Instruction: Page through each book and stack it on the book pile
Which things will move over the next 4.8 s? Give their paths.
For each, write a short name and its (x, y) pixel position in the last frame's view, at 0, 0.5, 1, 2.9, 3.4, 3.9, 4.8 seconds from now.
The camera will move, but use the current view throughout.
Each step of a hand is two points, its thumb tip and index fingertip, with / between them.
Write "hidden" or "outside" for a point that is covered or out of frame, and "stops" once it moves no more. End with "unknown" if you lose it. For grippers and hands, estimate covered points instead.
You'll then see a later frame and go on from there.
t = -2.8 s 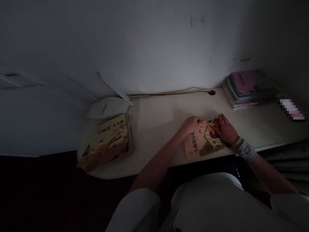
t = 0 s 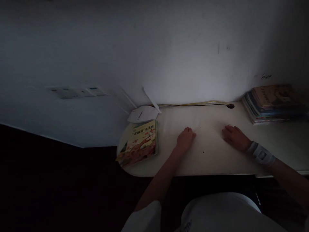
yellow picture book: (139, 143) (139, 143) (139, 143) hidden (196, 125) (207, 128) (213, 128)
clear plastic book cover: (198, 132) (198, 126) (204, 149) (209, 140) stops
left hand: (193, 134)/(192, 131) (182, 138)/(182, 133) (205, 151)/(201, 139) unknown
right hand: (225, 138)/(222, 131) (218, 146)/(213, 133) (227, 156)/(223, 145) (234, 136)/(233, 128) (212, 144)/(209, 125) (214, 138)/(210, 121) (223, 132)/(214, 123)

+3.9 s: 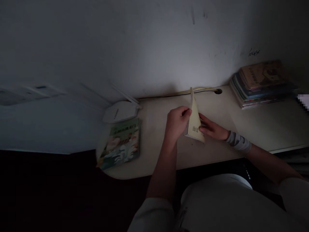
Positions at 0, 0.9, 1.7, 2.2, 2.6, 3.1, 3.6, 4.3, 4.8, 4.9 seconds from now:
yellow picture book: (194, 119) (199, 118) (187, 129) (191, 125) (193, 127) (195, 126) stops
left hand: (190, 110)/(192, 115) (193, 113)/(194, 118) (174, 133)/(174, 129) (213, 112)/(206, 98) (219, 124)/(216, 115) unknown
right hand: (200, 131)/(195, 112) (208, 123)/(200, 114) (221, 130)/(220, 121) (221, 130)/(220, 121) (221, 129)/(222, 118) (221, 128)/(223, 118) (224, 126)/(223, 118) (221, 129)/(223, 118) (221, 132)/(224, 119) (222, 133)/(224, 119)

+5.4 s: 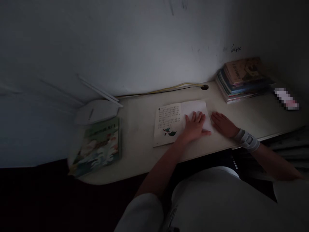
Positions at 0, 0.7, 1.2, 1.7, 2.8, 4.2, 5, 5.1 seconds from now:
yellow picture book: (181, 122) (182, 123) (182, 123) (184, 121) (188, 125) (193, 122) stops
right hand: (214, 124)/(211, 116) (214, 124)/(213, 117) (215, 124)/(212, 117) (212, 124)/(212, 117) (212, 134)/(210, 123) (191, 126)/(187, 116) (194, 125)/(192, 116) (193, 126)/(192, 117)

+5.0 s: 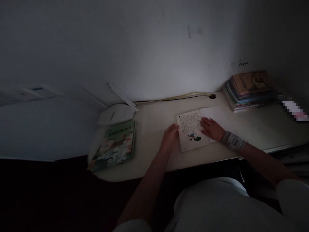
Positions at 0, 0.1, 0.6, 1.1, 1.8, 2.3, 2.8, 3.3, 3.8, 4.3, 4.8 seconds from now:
yellow picture book: (201, 128) (202, 129) (217, 125) (216, 126) (213, 128) (205, 131) (204, 131) (211, 127) stops
left hand: (179, 126)/(179, 127) (176, 124)/(176, 127) (220, 122)/(217, 114) (218, 136)/(212, 124) unknown
right hand: (201, 131)/(200, 122) (201, 132)/(200, 123) (233, 105)/(223, 104) (223, 124)/(223, 115) (198, 123)/(192, 111) (185, 144)/(181, 132) (181, 150)/(175, 137) (197, 138)/(192, 128) (193, 136)/(191, 128) (194, 132)/(191, 127) (197, 134)/(194, 130)

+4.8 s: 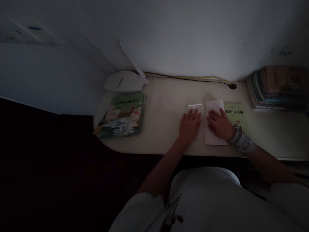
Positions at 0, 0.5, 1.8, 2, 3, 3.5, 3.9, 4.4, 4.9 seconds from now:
clear plastic book cover: (190, 121) (190, 122) (189, 121) (190, 121) (188, 122) (189, 124) (189, 125) (187, 126) (186, 126)
left hand: (200, 120)/(201, 114) (206, 124)/(204, 115) (205, 125)/(202, 113) (204, 123)/(201, 112) (205, 123)/(200, 113) (200, 121)/(199, 115) (197, 117)/(199, 117) (197, 116)/(196, 111) (196, 116)/(194, 111)
right hand: (209, 124)/(206, 119) (209, 123)/(203, 119) (212, 140)/(208, 128) (210, 141)/(206, 127) (206, 109)/(207, 105) (210, 111)/(212, 110) unknown

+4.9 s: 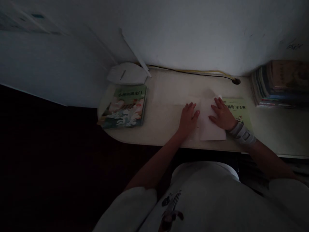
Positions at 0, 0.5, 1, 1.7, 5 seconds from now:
clear plastic book cover: (187, 119) (187, 119) (187, 119) (188, 119) (227, 117)
left hand: (197, 110)/(196, 105) (202, 116)/(198, 107) (200, 115)/(197, 106) (202, 115)/(197, 105) (241, 136)/(240, 119)
right hand: (210, 117)/(209, 106) (206, 114)/(206, 104) (205, 119)/(205, 110) (210, 113)/(211, 99) (264, 97)/(260, 85)

